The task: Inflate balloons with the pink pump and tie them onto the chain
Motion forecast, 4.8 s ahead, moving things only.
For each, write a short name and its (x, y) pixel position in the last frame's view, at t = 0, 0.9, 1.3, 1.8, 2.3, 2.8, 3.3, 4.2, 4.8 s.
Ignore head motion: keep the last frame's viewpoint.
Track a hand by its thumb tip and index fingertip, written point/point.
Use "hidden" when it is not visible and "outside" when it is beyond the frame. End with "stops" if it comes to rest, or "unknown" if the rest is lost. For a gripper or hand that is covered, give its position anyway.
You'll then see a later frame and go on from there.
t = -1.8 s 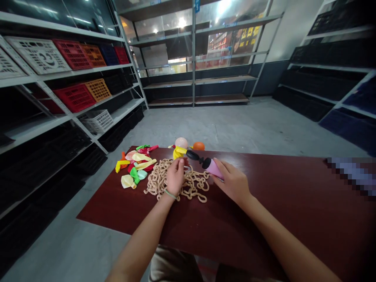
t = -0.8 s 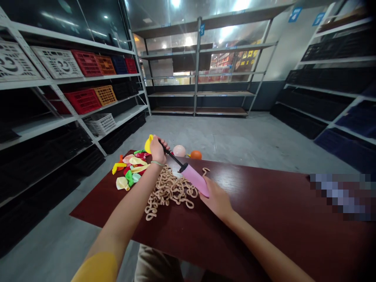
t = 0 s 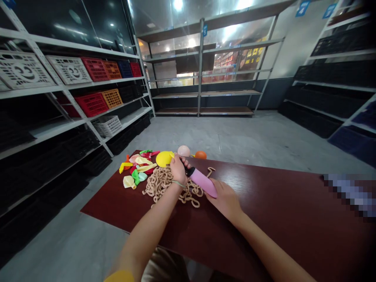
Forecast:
yellow balloon with bear print: (164, 159) (157, 150) (143, 158) (146, 146) (165, 147) (151, 145) (148, 140) (152, 141) (140, 135)
left hand: (177, 152)/(179, 158) (176, 155)/(177, 161) (166, 158)/(165, 162) (167, 152)/(166, 156) (186, 154)/(185, 160) (172, 146)/(171, 150) (169, 146)/(167, 149) (172, 144)/(171, 150) (164, 139)/(165, 145)
right hand: (210, 191)/(209, 181) (215, 188)/(214, 176) (220, 187)/(218, 177) (214, 190)/(211, 179) stops

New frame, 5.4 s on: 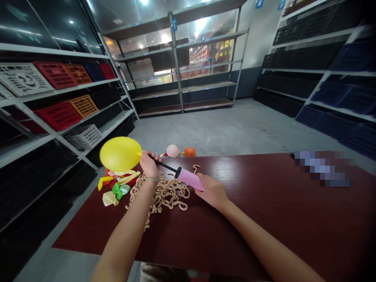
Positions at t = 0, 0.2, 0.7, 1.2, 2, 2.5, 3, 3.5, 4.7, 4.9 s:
pink hand pump: (188, 178) (190, 176) (188, 178) (191, 176) (189, 176) (194, 174) stops
yellow balloon with bear print: (121, 154) (108, 149) (123, 156) (144, 152) (139, 151) (148, 134) (124, 126) (136, 123) (136, 123) (126, 128)
left hand: (148, 150)/(149, 154) (142, 146)/(144, 150) (147, 149)/(148, 154) (168, 153)/(170, 159) (162, 150)/(164, 156) (171, 148)/(175, 154) (158, 132)/(162, 139) (154, 136)/(157, 141) (165, 138)/(168, 145) (153, 129)/(156, 135)

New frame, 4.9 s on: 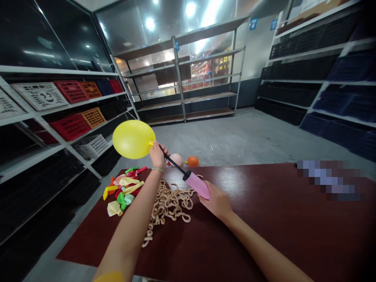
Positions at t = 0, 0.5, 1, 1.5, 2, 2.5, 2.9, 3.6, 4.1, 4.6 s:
yellow balloon with bear print: (134, 139) (148, 133) (147, 157) (140, 147) (136, 152) (138, 152) (149, 151) (151, 156) (147, 139) (119, 163)
left hand: (158, 140)/(161, 146) (169, 149)/(171, 156) (177, 156)/(180, 163) (167, 154)/(170, 160) (159, 152)/(161, 157) (164, 153)/(167, 159) (178, 156)/(181, 163) (173, 150)/(176, 157) (177, 153)/(181, 160) (146, 162)/(152, 166)

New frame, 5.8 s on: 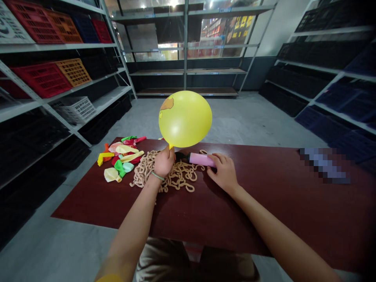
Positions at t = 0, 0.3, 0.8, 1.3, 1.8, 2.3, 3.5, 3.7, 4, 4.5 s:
pink hand pump: (198, 159) (198, 159) (200, 163) (199, 159) (203, 158) (208, 158) stops
yellow balloon with bear print: (185, 119) (193, 120) (202, 132) (191, 118) (197, 118) (190, 118) (158, 112) (153, 129) (163, 117) (185, 129)
beige elastic loop: hidden hidden hidden hidden hidden hidden hidden hidden (161, 186) (178, 159)
left hand: (174, 148)/(175, 156) (173, 149)/(175, 156) (173, 149)/(174, 155) (172, 147)/(174, 153) (172, 147)/(174, 150) (174, 147)/(174, 149) (154, 146)/(157, 148) (154, 147)/(158, 150) (155, 147)/(159, 149) (165, 150)/(168, 155)
right hand: (210, 167)/(208, 156) (210, 167)/(208, 156) (211, 167)/(210, 156) (210, 168)/(207, 158) (174, 148)/(151, 141) (175, 143)/(170, 142) (159, 181)/(153, 180) (155, 201)/(152, 200) (161, 185)/(160, 186) (178, 153)/(175, 156)

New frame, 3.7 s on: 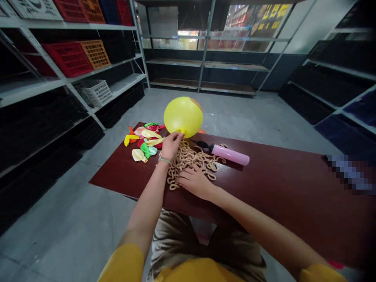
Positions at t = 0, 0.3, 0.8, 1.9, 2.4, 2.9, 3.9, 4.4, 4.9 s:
yellow balloon with bear print: (183, 117) (196, 106) (218, 119) (206, 119) (196, 119) (204, 120) (216, 115) (228, 118) (209, 119)
beige elastic loop: hidden (190, 170) (213, 146) (184, 130) (184, 132) (192, 129) (210, 137) (215, 138) (222, 136)
left hand: (183, 134)/(184, 137) (184, 134)/(186, 137) (196, 138)/(195, 143) (190, 138)/(190, 137) (189, 136)/(189, 137) (186, 132)/(187, 135) (210, 134)/(210, 136) (208, 131)/(205, 135) (210, 139)/(215, 133)
right hand: (180, 183)/(177, 182) (191, 169)/(188, 170) (214, 141)/(209, 143) (190, 122)/(185, 125) (189, 129)/(188, 132) (199, 128)/(195, 129) (212, 143)/(211, 142) (224, 146)/(223, 151) (233, 138)/(231, 144)

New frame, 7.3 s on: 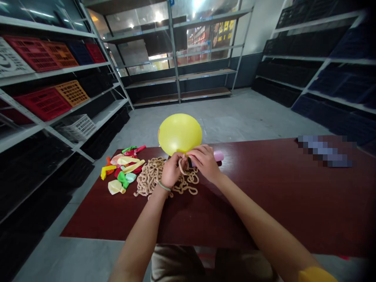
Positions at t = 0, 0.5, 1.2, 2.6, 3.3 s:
right hand: (191, 155)/(188, 154) (190, 158)/(189, 159) (188, 161)/(188, 165) (194, 154)/(191, 155) (195, 155)/(194, 156)

